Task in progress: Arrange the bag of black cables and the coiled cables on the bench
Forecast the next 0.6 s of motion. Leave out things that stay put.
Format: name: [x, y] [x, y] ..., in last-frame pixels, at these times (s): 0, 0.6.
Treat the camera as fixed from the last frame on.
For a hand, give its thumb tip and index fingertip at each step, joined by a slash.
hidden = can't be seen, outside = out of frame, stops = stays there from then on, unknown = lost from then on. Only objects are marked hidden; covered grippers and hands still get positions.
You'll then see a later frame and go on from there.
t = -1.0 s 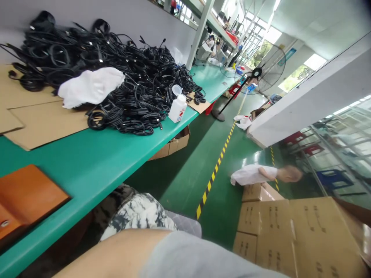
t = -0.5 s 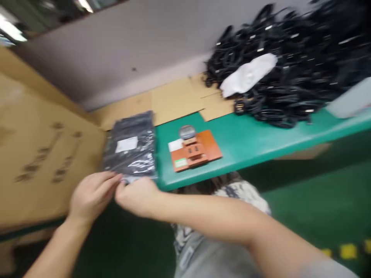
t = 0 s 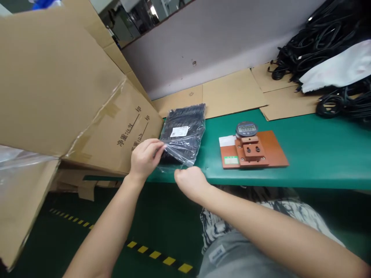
left hand: [164, 149]/[165, 146] [175, 150]/[176, 148]
right hand: [182, 178]/[178, 172] [190, 188]/[191, 168]

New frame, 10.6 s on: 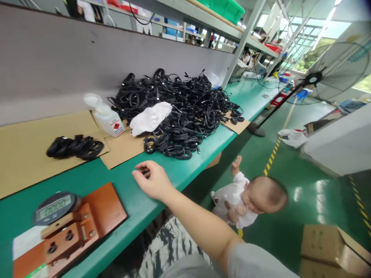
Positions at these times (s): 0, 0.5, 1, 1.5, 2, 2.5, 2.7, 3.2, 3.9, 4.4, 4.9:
bunch of black coils: hidden hidden hidden hidden outside hidden hidden [14, 149] [59, 153] [25, 166] [25, 166]
white plastic bottle with red label: [108, 120] [108, 120] [108, 120] [108, 120] [108, 120] [108, 120] [108, 120] [108, 120] [108, 120] [98, 120] [109, 117]
right hand: [132, 173]/[134, 171] [131, 176]/[135, 176] [132, 185]/[135, 182] [131, 191]/[138, 184] [128, 195]/[136, 187] [129, 190]/[135, 186] [126, 190]/[131, 187] [128, 183]/[130, 184] [126, 184]/[125, 186] [128, 180]/[125, 184] [128, 183]/[124, 187]

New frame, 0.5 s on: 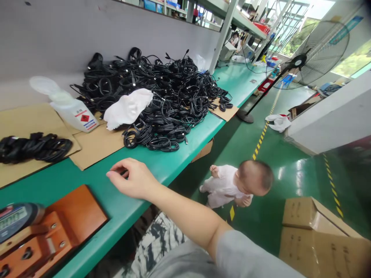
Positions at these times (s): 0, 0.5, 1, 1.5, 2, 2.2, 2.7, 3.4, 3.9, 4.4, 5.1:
bunch of black coils: hidden hidden hidden outside hidden hidden outside [13, 157] outside stops
white plastic bottle with red label: [75, 113] [75, 113] [75, 113] [75, 113] [75, 113] [75, 113] [75, 113] [75, 113] [59, 113] [74, 109] [64, 111]
right hand: [107, 175]/[112, 175] [108, 186]/[113, 182] [108, 192]/[119, 183] [104, 197]/[117, 186] [106, 191]/[115, 185] [102, 192]/[110, 187] [102, 184]/[107, 184] [100, 186]/[101, 187] [102, 180]/[100, 185] [104, 183]/[99, 188] [104, 183]/[101, 188]

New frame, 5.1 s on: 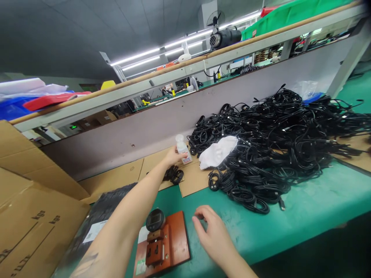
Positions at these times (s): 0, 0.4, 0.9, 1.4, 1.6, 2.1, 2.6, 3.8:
white plastic bottle with red label: [184, 152] [178, 145] [181, 142] [181, 146] stops
digital gauge on orange base: [159, 246] [159, 246] [159, 246] [159, 246] [159, 246] [159, 246] [161, 254] [167, 256]
left hand: [186, 152]/[184, 148] [179, 143]/[177, 142] [183, 144]/[180, 140] [141, 186]/[138, 179] outside outside outside/[137, 256] outside/[141, 265]
right hand: [197, 216]/[194, 220] [196, 216]/[193, 220] [196, 215]/[193, 219] [194, 224]/[195, 224] [195, 231]/[198, 226] [190, 233]/[198, 223] [181, 274]/[176, 218] [171, 189]/[177, 173]

